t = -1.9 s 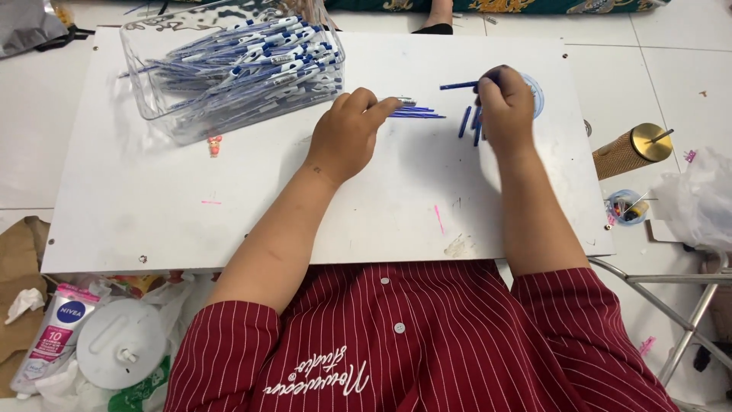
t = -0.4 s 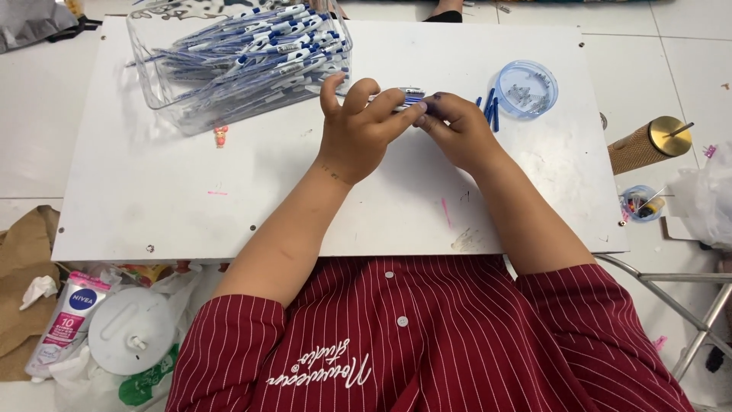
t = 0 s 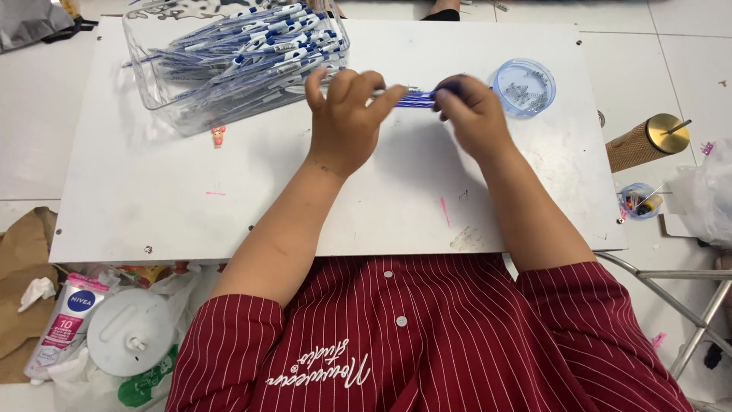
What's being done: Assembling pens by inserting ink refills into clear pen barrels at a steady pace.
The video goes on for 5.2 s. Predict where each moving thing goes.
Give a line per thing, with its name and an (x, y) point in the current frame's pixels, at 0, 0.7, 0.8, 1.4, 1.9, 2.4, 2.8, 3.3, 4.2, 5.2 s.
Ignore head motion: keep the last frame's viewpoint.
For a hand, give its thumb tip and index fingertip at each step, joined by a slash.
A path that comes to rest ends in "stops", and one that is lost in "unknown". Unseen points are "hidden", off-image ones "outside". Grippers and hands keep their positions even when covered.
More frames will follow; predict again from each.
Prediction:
clear pen barrel: (365, 90) (371, 89) (383, 99) (387, 120) (390, 107) (386, 91) (391, 71) (388, 86) stops
clear pen barrel: hidden hidden hidden hidden hidden hidden hidden hidden (291, 0) (385, 110)
left hand: (364, 91)/(398, 94) (382, 90)/(405, 93) (402, 106)/(415, 113) (417, 124)/(420, 133) (410, 117)/(418, 124) (382, 95)/(414, 91) (380, 75)/(410, 80) (330, 23)/(346, 9) (286, 8)/outside (408, 116)/(405, 106)
right hand: (441, 95)/(434, 98) (435, 88)/(431, 94) (442, 83)/(423, 109) (425, 97)/(409, 124) (422, 112)/(414, 111) (471, 89)/(461, 79) (520, 75)/(514, 71) (518, 67)/(519, 68) (529, 58)/(525, 36) (424, 105)/(422, 105)

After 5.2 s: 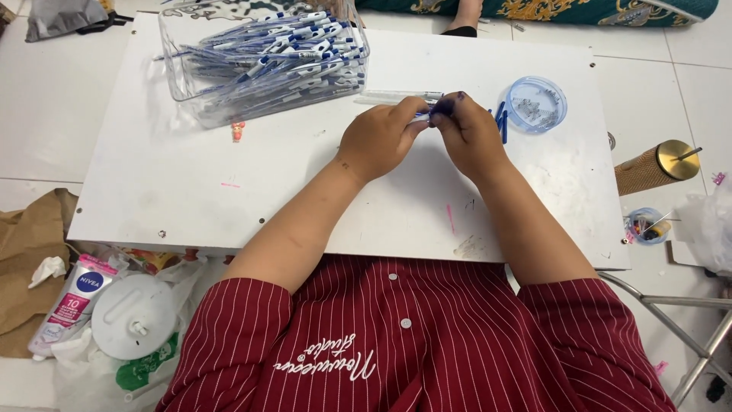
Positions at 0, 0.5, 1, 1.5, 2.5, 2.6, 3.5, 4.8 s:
clear pen barrel: (400, 116) (393, 116) (400, 108) (401, 108) (401, 121) (400, 121) (413, 176) (411, 177)
short dark blue tube: hidden (454, 95) (488, 101) hidden hidden hidden hidden hidden
left hand: (423, 122)/(420, 113) (412, 117)/(434, 98) (408, 120)/(424, 103) (415, 126)/(430, 110) (415, 121)/(431, 142) (415, 122)/(429, 142) (436, 177)/(453, 166) (415, 115)/(409, 109)
right hand: (439, 114)/(437, 113) (477, 82)/(471, 93) (485, 107)/(481, 100) (460, 101)/(459, 111) (441, 97)/(440, 146) (440, 97)/(442, 145) (521, 83)/(519, 85) (443, 110)/(439, 106)

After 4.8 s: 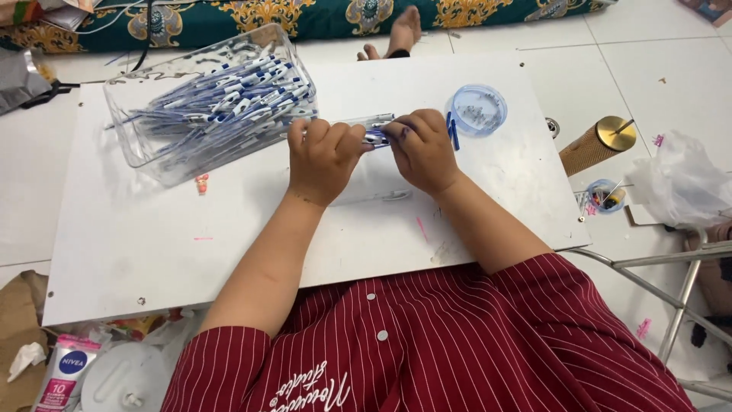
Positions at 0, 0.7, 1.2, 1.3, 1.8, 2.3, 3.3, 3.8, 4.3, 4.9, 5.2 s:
clear pen barrel: (341, 137) (340, 144) (344, 150) (344, 151) (348, 146) (338, 137) (326, 135) (331, 140) (328, 142) (332, 141) (311, 129)
short dark blue tube: hidden hidden hidden hidden hidden hidden (404, 131) (422, 130) (416, 139) hidden hidden
left hand: (366, 139)/(359, 136) (369, 143)/(366, 141) (376, 145)/(373, 143) (376, 146)/(373, 144) (376, 143)/(380, 136) (357, 136)/(370, 133) (332, 135)/(369, 123) (344, 145)/(376, 130) (351, 147)/(371, 135) (355, 146)/(373, 139) (319, 132)/(340, 120)
right hand: (390, 131)/(385, 129) (387, 138)/(388, 144) (395, 140)/(392, 148) (394, 140)/(393, 149) (399, 136)/(396, 143) (389, 130)/(388, 141) (412, 131)/(403, 129) (423, 132)/(437, 134) (423, 156)/(425, 144) (398, 140)/(397, 136) (419, 123)/(418, 119)

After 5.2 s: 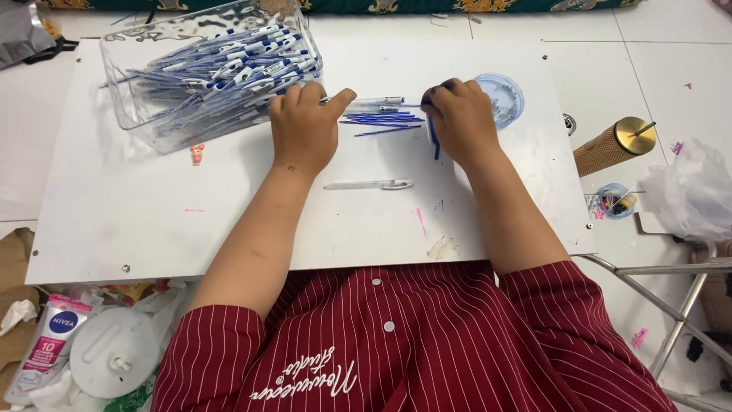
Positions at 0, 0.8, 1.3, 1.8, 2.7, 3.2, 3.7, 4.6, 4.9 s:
clear pen barrel: (315, 104) (354, 130) (367, 170) (374, 167) stops
clear pen barrel: hidden hidden hidden hidden (351, 132) (345, 130) (352, 130) (327, 125) (327, 129)
short dark blue tube: hidden hidden hidden hidden hidden hidden hidden (416, 102) (436, 109)
left hand: (324, 108)/(346, 97) (394, 131)/(394, 140) (404, 172)/(400, 158) (280, 72)/(263, 75) (380, 124)/(379, 123) (383, 129)/(378, 122) (386, 126)/(385, 125) (347, 107)/(362, 98) (352, 119)/(368, 111)
right hand: (429, 106)/(429, 102) (402, 102)/(392, 136) (481, 72)/(489, 73) (485, 81)/(494, 87) (405, 120)/(401, 112) (398, 122)/(397, 127) (401, 112)/(405, 132) (435, 95)/(433, 94) (449, 111)/(457, 107)

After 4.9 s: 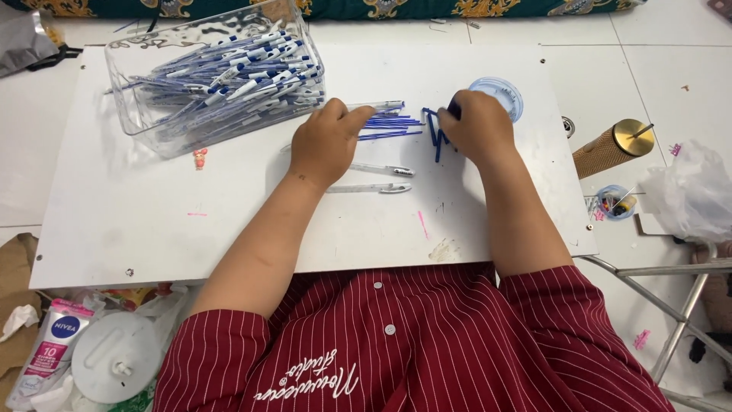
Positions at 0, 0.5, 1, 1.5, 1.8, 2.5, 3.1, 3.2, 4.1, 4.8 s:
clear pen barrel: (327, 134) (333, 137) (327, 131) (317, 121) (361, 128) (368, 150) stops
thin blue ink refill: (380, 110) (390, 129) (388, 126) (384, 128) hidden hidden hidden hidden hidden hidden
left hand: (352, 123)/(368, 116) (362, 132)/(377, 126) (351, 128)/(369, 123) (340, 117)/(361, 104) (384, 131)/(391, 136) (384, 164)/(399, 160) (326, 87)/(309, 71) (291, 77)/(266, 68) (253, 66)/(244, 76) (358, 119)/(357, 123)
right hand: (447, 115)/(455, 110) (412, 138)/(418, 116) (409, 130)/(410, 115) (418, 123)/(414, 118) (410, 107)/(395, 139) (471, 68)/(470, 98) (483, 82)/(497, 92) (482, 84)/(498, 93) (484, 89)/(490, 75) (419, 116)/(417, 124)

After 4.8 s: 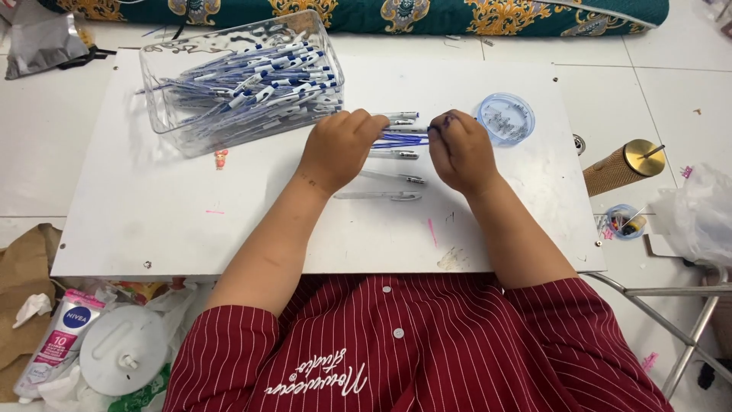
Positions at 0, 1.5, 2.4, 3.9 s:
clear pen barrel: (357, 128) (350, 137) (352, 128) (386, 146)
short dark blue tube: (412, 129) (443, 136) hidden hidden
left hand: (376, 128)/(374, 131) (377, 134)/(396, 124) (371, 131)/(401, 121) (408, 150)/(415, 157)
right hand: (435, 127)/(433, 135) (441, 155)/(446, 147) (433, 118)/(423, 127) (419, 121)/(410, 157)

